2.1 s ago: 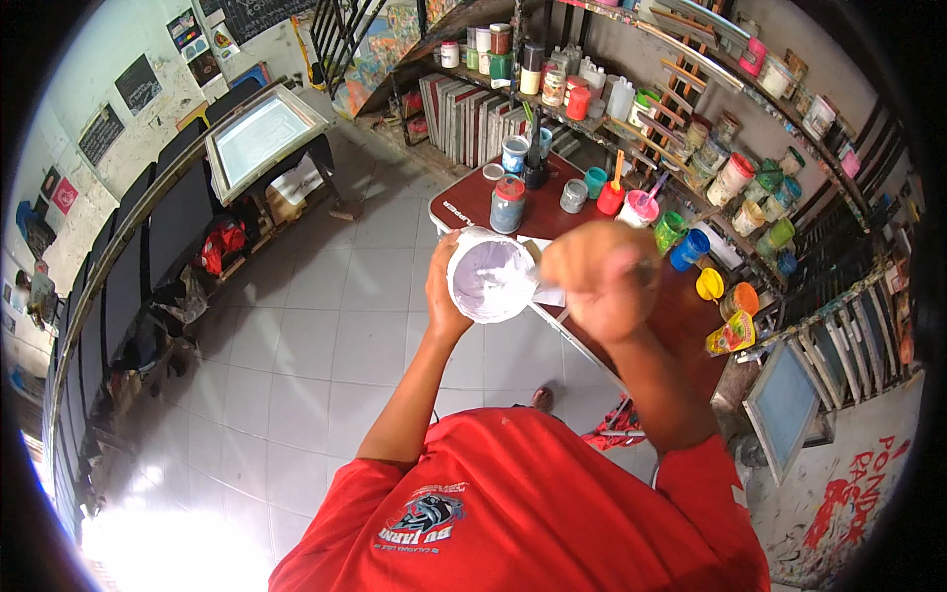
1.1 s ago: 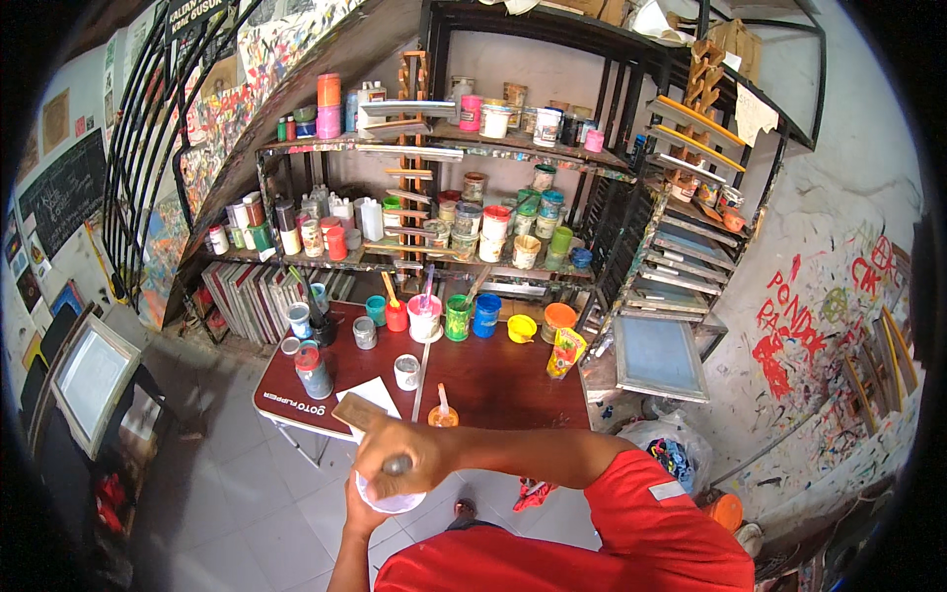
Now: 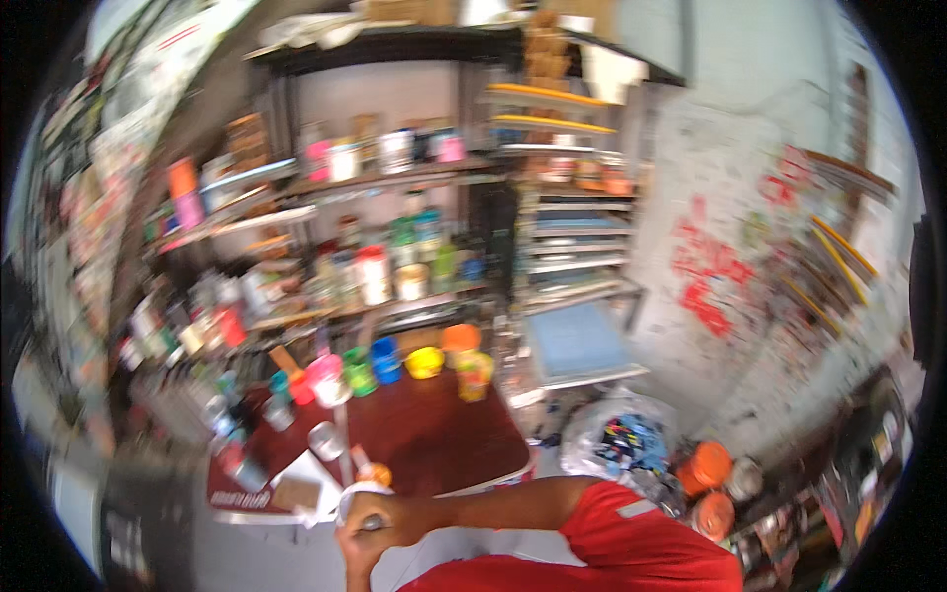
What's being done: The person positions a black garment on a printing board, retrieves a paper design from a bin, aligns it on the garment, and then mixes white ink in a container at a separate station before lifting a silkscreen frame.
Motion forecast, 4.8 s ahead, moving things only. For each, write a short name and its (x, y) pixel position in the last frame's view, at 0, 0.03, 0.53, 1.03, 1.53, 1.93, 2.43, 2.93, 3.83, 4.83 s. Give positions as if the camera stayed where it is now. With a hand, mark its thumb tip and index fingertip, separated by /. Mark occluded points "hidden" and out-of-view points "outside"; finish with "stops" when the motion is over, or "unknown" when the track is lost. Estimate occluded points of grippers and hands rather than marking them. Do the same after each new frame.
white plastic ink tub: (355, 500) (368, 539) (396, 516) (319, 546) (281, 556) (290, 546) (293, 540) (292, 554) (271, 556) (380, 566)
ink spatula with wooden handle: (371, 522) (365, 509) (415, 499) (281, 560) (237, 540) (251, 533) (243, 567) (202, 544) (239, 563) outside
left hand: (393, 531)/(368, 507) (396, 524)/(373, 501) (425, 515)/(404, 484) (333, 556)/(300, 529) (291, 557)/(268, 538) (305, 554)/(273, 526) (312, 564)/(276, 521) (303, 570)/(265, 531) (308, 582)/(297, 549) (360, 557)/(395, 552)
right hand: (340, 539)/(352, 536) (338, 528)/(350, 528) (382, 506)/(389, 500) (276, 542)/(303, 560) (240, 515)/(245, 529) (238, 534)/(251, 536) (232, 582)/(260, 582) (208, 564)/(240, 557) (214, 568)/(224, 563) outside/(352, 587)

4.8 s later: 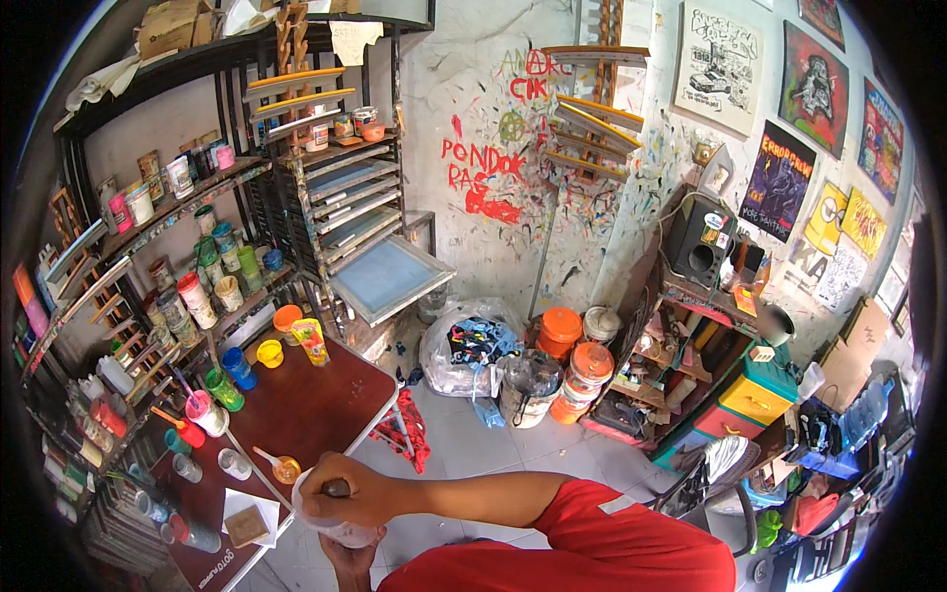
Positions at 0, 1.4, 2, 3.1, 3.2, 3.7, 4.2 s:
white plastic ink tub: (337, 518) (348, 553) (246, 558) (231, 546) (233, 534) (234, 504) (234, 519)
ink spatula with wooden handle: (334, 490) (305, 548) (171, 534) (148, 466) (163, 458) (190, 424) (173, 457)
left hand: (317, 519)/(339, 498) (309, 552)/(332, 540) (220, 567)/(242, 556) (206, 548)/(220, 535) (208, 533)/(223, 521) (206, 505)/(223, 493) (211, 523)/(228, 513)
right hand: (302, 503)/(299, 492) (312, 576)/(321, 556) (161, 519)/(187, 541) (145, 453)/(152, 462) (152, 465)/(158, 466) (180, 429)/(198, 433) (170, 461)/(192, 463)

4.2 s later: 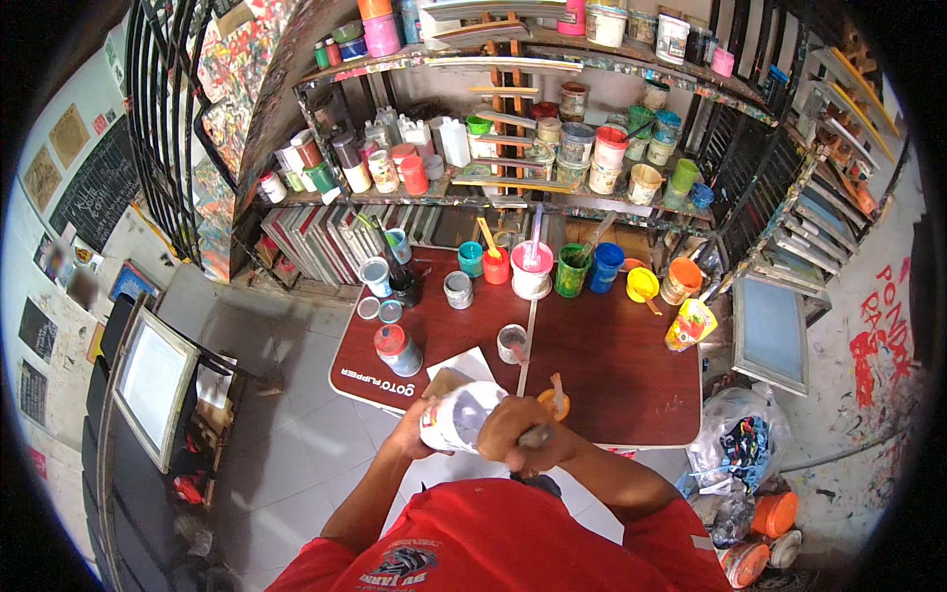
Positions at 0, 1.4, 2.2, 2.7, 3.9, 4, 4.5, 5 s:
white plastic ink tub: (462, 417) (358, 458) (320, 437) (322, 459) (321, 462) (327, 463) (355, 460) (340, 460)
ink spatula with wooden handle: (511, 438) (258, 529) (250, 522) (299, 488) (317, 543) (300, 550) (268, 591) (261, 584)
left hand: (433, 397)/(461, 405) (332, 421)/(369, 422) (307, 420)/(340, 416) (267, 440)/(304, 407) (260, 438)/(296, 407) (271, 435)/(313, 411) (321, 423)/(359, 427) (315, 428)/(355, 434)
right hand: (511, 471)/(523, 452) (249, 565)/(295, 547) (226, 541)/(254, 523) (348, 472)/(343, 495) (365, 543)/(359, 555) (346, 571)/(347, 565) outside outside/(271, 589)

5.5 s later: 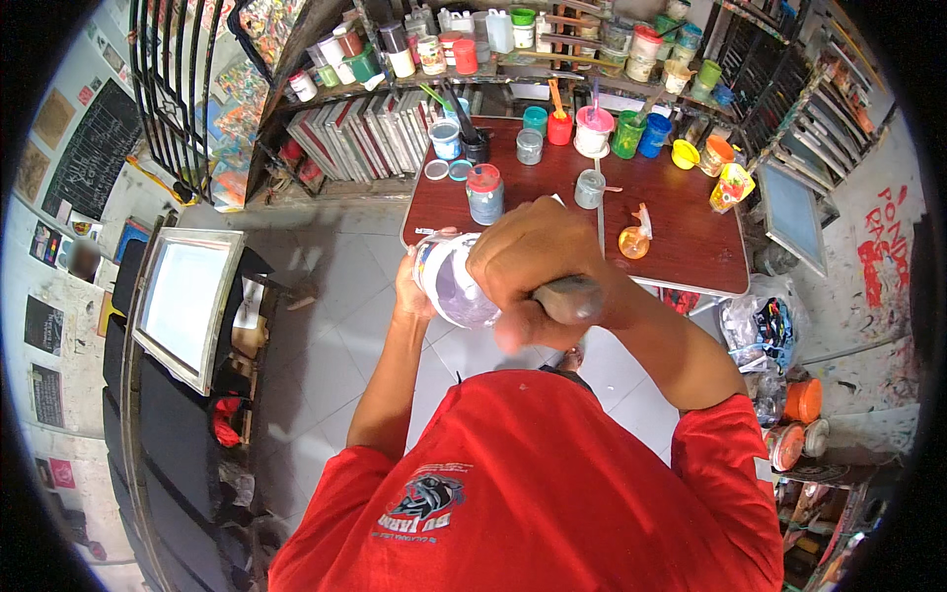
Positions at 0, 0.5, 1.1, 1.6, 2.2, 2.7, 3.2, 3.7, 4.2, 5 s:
white plastic ink tub: (456, 280) (459, 278) (434, 271) (439, 289) (444, 310) (427, 310) (519, 324) (577, 352) (530, 373) (332, 429)
ink spatula with wooden handle: (545, 297) (557, 287) (521, 264) (482, 245) (489, 223) (544, 249) (664, 277) (748, 346) (645, 406) (344, 455)
left hand: (411, 241)/(453, 231) (392, 259)/(430, 234) (384, 258)/(419, 238) (415, 249)/(456, 241) (399, 285)/(430, 267) (419, 288)/(442, 270) (481, 309)/(511, 298) (532, 309)/(564, 300) (458, 357)/(498, 330) (268, 420)/(301, 388)
right hand: (496, 343)/(535, 300) (544, 284)/(541, 279) (498, 248)/(495, 270) (407, 277)/(454, 279) (436, 221)/(466, 234) (523, 211)/(509, 226) (650, 237)/(635, 250) (747, 355)/(737, 355) (658, 409)/(640, 395) (362, 463)/(346, 444)

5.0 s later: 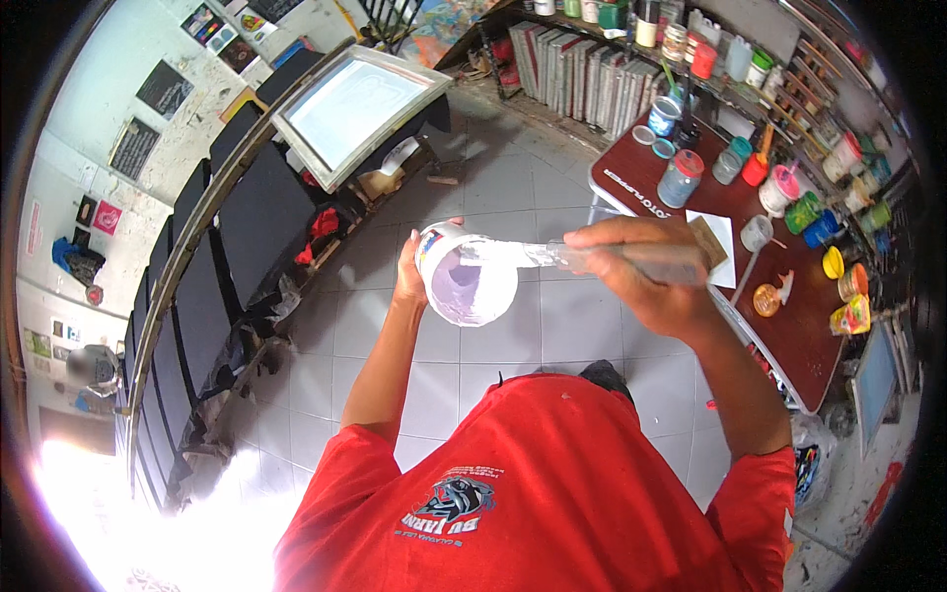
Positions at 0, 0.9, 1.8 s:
white plastic ink tub: (466, 274) (390, 183) (339, 162)
ink spatula with wooden handle: (570, 258) (441, 66) (327, 92)
left hand: (412, 228)/(459, 221) (350, 154)/(386, 150) (306, 141)/(331, 142)
right hand: (586, 274)/(577, 250) (452, 76)/(436, 74) (333, 97)/(328, 93)

